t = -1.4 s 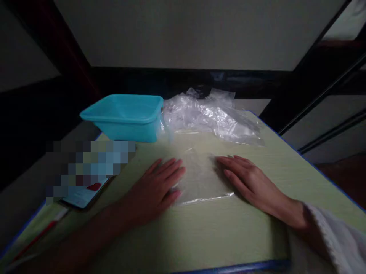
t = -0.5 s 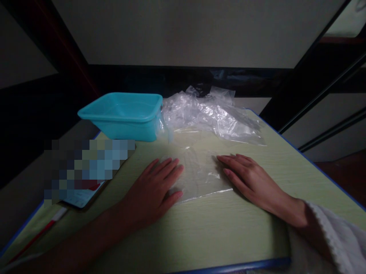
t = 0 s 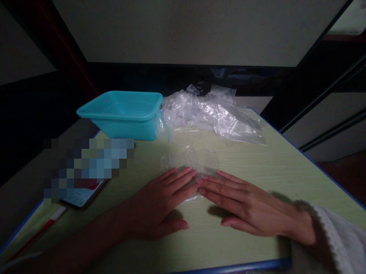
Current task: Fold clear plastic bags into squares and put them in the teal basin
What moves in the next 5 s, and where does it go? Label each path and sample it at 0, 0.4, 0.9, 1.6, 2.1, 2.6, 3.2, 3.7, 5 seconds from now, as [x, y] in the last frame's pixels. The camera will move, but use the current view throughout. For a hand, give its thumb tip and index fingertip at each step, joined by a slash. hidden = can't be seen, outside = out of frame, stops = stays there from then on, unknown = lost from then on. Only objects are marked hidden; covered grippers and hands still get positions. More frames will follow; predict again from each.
left hand: [192, 230]/[201, 187] [193, 243]/[202, 193] [190, 246]/[202, 194] [186, 250]/[204, 200] [186, 251]/[204, 200] [187, 251]/[204, 198] [187, 215]/[196, 189] [187, 209]/[196, 187] [185, 198]/[191, 193]
right hand: [219, 226]/[199, 192] [220, 236]/[197, 195] [222, 240]/[196, 200] [225, 227]/[204, 198] [232, 214]/[220, 200] [243, 201]/[229, 194] [234, 196]/[224, 193] [229, 188]/[216, 185] [234, 180]/[225, 182]

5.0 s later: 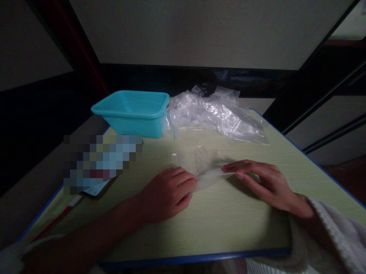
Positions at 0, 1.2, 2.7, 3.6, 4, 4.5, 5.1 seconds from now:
clear plastic bag: [203, 169] [210, 196] [189, 203] [199, 186] [196, 183] [193, 182] [193, 181]
left hand: [190, 191]/[196, 187] [192, 179]/[184, 189] [182, 165]/[178, 169] [179, 168]/[177, 163] [175, 162]/[170, 149] [168, 156]/[169, 145] [170, 159]/[172, 151]
right hand: [237, 174]/[228, 176] [248, 166]/[248, 173] [221, 199]/[207, 187] [212, 175]/[202, 169] [217, 178]/[206, 169] [206, 182]/[199, 157] [205, 188]/[197, 160]

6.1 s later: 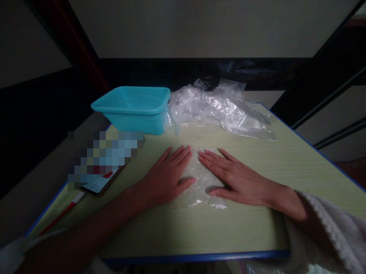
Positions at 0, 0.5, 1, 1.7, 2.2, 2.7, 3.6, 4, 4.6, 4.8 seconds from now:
left hand: [193, 178]/[192, 154] [187, 186]/[186, 154] [184, 173]/[196, 159] [182, 171]/[193, 162] [182, 170]/[194, 163] [182, 171]/[194, 164] [176, 163]/[182, 156] [175, 160]/[179, 157] [173, 160]/[177, 158] [172, 160]/[177, 157]

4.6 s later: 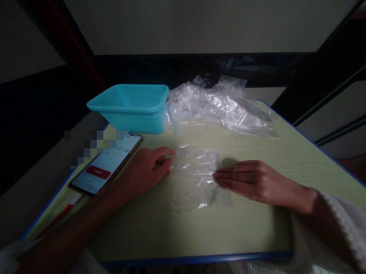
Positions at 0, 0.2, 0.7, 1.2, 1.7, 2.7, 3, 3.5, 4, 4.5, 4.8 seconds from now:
clear plastic bag: [195, 178] [195, 177] [196, 165] [197, 156] [199, 157] [198, 156] [198, 156] [199, 158] stops
left hand: [172, 160]/[177, 157] [171, 160]/[176, 157] [171, 159]/[176, 156] [174, 154]/[174, 147] [179, 166]/[177, 146] [179, 164]/[179, 148] [178, 163]/[178, 148] [180, 170]/[184, 154] [183, 171]/[190, 164] [183, 172]/[190, 171] [181, 169]/[188, 170]
right hand: [229, 184]/[217, 185] [228, 186]/[217, 184] [221, 169]/[229, 181] [215, 156]/[221, 162] [216, 156]/[223, 140] [208, 170]/[205, 146] [214, 161]/[208, 146] [225, 153]/[212, 144] [214, 162]/[209, 153] [212, 169]/[208, 152] [212, 170]/[208, 153]

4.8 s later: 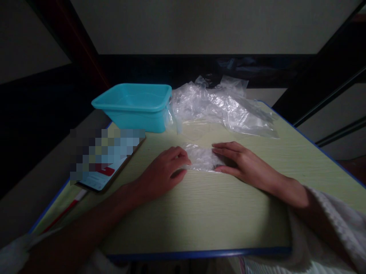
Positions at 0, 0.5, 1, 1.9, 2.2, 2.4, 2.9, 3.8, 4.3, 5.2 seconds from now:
clear plastic bag: [201, 158] [201, 160] [195, 166] [192, 162] stops
left hand: [183, 168]/[190, 169] [179, 162]/[185, 163] [176, 158]/[181, 159] [203, 226]/[215, 181] stops
right hand: [213, 169]/[209, 152] [216, 160]/[214, 159] [213, 180]/[210, 179] [219, 168]/[217, 175] [219, 168]/[218, 175] [219, 170]/[217, 175] [217, 178]/[208, 175] [215, 182]/[203, 175] stops

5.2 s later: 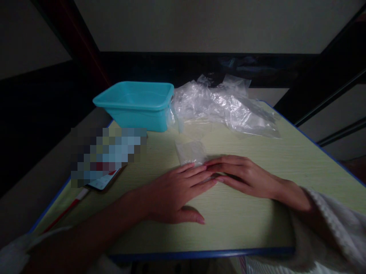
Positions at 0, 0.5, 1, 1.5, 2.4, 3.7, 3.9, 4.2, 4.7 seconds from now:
left hand: [206, 223]/[218, 181] [206, 222]/[218, 180] [206, 227]/[218, 181] [206, 199]/[213, 179] [195, 181]/[199, 158] [196, 175]/[207, 167] [196, 175]/[205, 167] [196, 175]/[205, 169] [197, 175]/[203, 172]
right hand: [216, 180]/[206, 175] [217, 180]/[206, 176] [216, 179]/[206, 176] [217, 180]/[206, 175] [216, 182]/[205, 177] [225, 188]/[211, 186] [224, 188]/[210, 187] [222, 187]/[208, 184] [222, 180]/[213, 179]

